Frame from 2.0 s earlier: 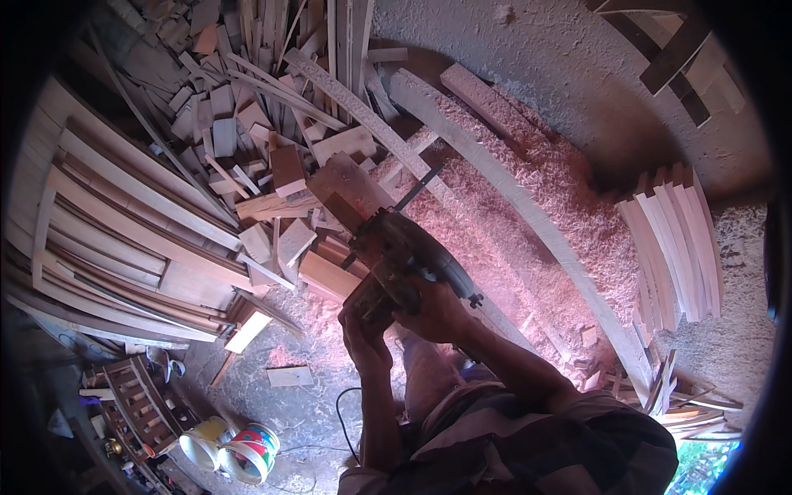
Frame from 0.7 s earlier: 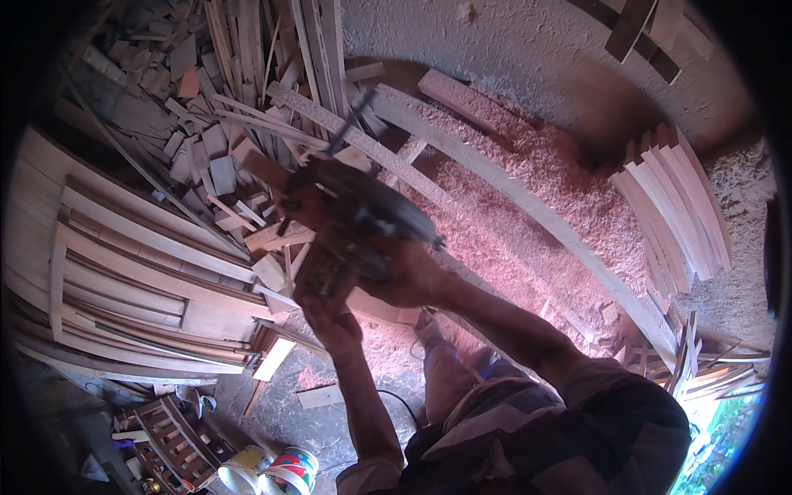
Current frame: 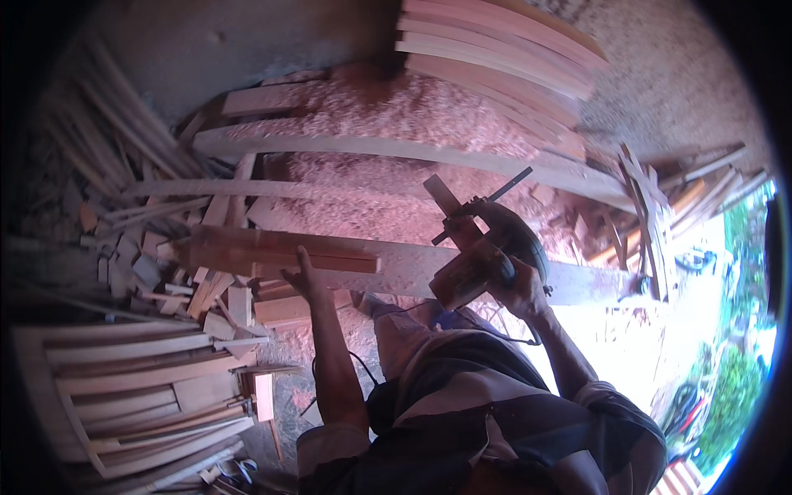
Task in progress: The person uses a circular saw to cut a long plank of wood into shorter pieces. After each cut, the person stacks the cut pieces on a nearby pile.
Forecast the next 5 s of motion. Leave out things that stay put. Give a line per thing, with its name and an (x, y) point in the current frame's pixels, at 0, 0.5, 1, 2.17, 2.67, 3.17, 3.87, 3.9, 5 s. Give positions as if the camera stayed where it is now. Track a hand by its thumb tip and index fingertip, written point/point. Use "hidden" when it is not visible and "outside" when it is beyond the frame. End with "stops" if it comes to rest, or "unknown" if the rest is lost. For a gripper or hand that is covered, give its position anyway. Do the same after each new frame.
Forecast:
circular saw: (493, 251) (529, 266) (525, 265) (522, 267) (520, 266) (519, 265) (500, 262) (495, 263) (400, 294)
short reddish wooden board: (291, 256) (286, 266) (360, 250) (345, 269) (317, 264) (303, 258) (302, 263) stops
left hand: (299, 249)/(285, 268) (308, 252)/(301, 253) (371, 287)/(357, 255) (364, 273)/(365, 267) (336, 250)/(296, 268) (322, 250)/(293, 262) (313, 270)/(275, 267) (315, 275)/(275, 266) (330, 276)/(322, 250)
right hand: (488, 286)/(492, 263) (519, 295)/(525, 277) (499, 306)/(503, 281) (503, 304)/(513, 279) (503, 304)/(513, 277) (505, 305)/(515, 278) (517, 303)/(516, 283) (514, 307)/(512, 285) (427, 334)/(407, 302)

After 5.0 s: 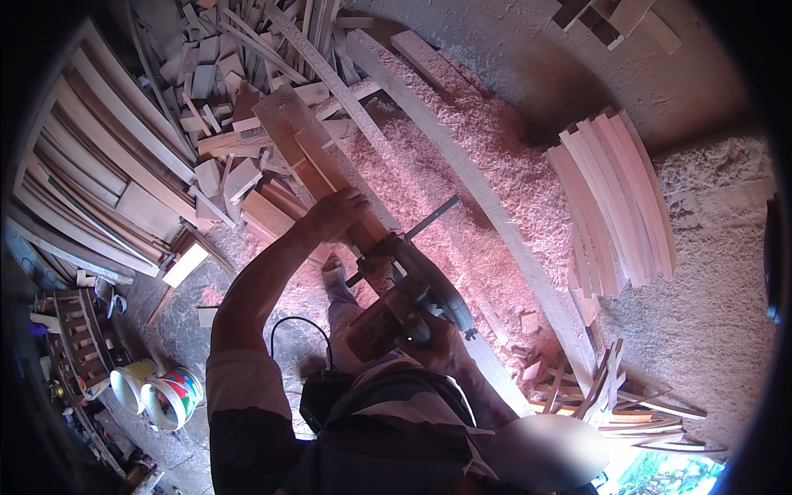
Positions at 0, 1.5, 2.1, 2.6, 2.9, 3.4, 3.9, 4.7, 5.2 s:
circular saw: (408, 295) (373, 240) (355, 220) (343, 205) (335, 195) (329, 186) (312, 170) (301, 149) (290, 138)
short reddish wooden board: (340, 198) (326, 178) (315, 163) (309, 156) (287, 137) stops
left hand: (350, 229)/(367, 205) (320, 200)/(343, 176) (308, 179)/(329, 158) (302, 178)/(324, 145) (284, 178)/(274, 167) (269, 229)/(288, 219) (261, 213)/(274, 205) (240, 191)/(259, 183) (230, 174)/(248, 168)
right hand: (400, 343)/(407, 305) (369, 295)/(372, 258) (349, 273)/(354, 236) (335, 253)/(342, 217) (325, 240)/(334, 206) (312, 226)/(324, 195) (299, 207)/(311, 176) (279, 185)/(287, 161) (265, 163)/(273, 143)

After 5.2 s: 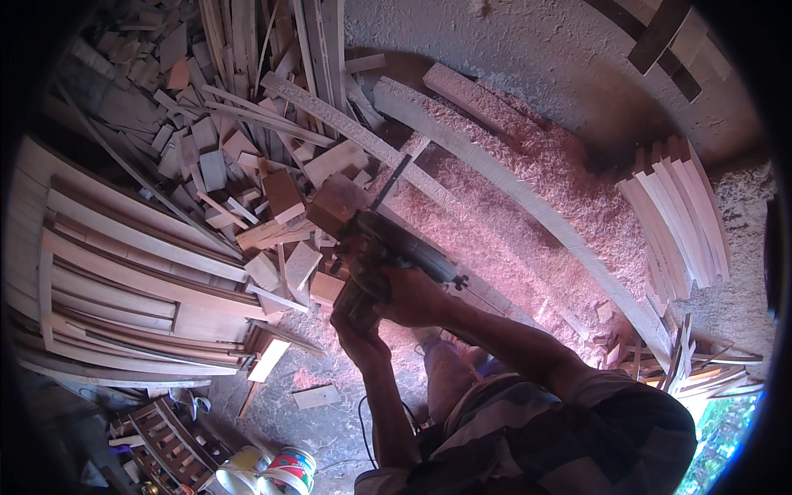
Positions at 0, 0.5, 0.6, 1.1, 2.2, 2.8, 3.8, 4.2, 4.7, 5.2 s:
circular saw: (386, 257) (327, 225) (339, 223) (581, 324) (612, 397) (614, 389) (611, 396) stops
short reddish wooden board: (327, 223) (327, 223) (327, 223) (327, 223) (327, 223) (457, 296) hidden hidden hidden (378, 294)
short orange-brown wooden board: (717, 208) (717, 208) (717, 208) (717, 208) (717, 208) (717, 208) (717, 208) (717, 208) (710, 241) (653, 307)
left hand: (330, 315)/(343, 295) (284, 301)/(287, 267) (293, 306)/(296, 267) (527, 359)/(514, 326) (569, 349)/(576, 323) (455, 273)/(415, 269) (496, 234)/(482, 223) (692, 192)/(674, 197) (698, 214)/(688, 203) (638, 273)/(644, 268)
right hand: (379, 304)/(375, 275) (337, 277)/(320, 241) (352, 283)/(334, 243) (575, 369)/(584, 342) (590, 405)/(600, 396) (593, 400)/(607, 391) (587, 402)/(597, 395) (588, 400)/(595, 393) (590, 400)/(601, 391) (585, 404)/(595, 398)

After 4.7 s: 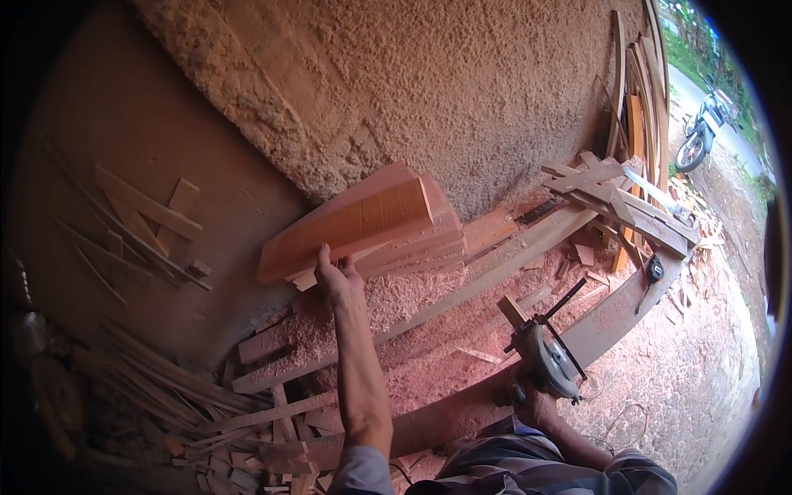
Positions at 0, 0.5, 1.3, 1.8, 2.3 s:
short orange-brown wooden board: (349, 229) (417, 316) (365, 449) (364, 454) (353, 451)
left hand: (318, 248)/(321, 246) (382, 320)/(391, 302) (363, 440)/(355, 456) (378, 441)/(359, 455) (347, 438)/(337, 456)
right hand: (517, 397)/(521, 377) (524, 398)/(533, 379) (533, 388)/(538, 362) (537, 383)/(542, 355) (544, 382)/(540, 352)

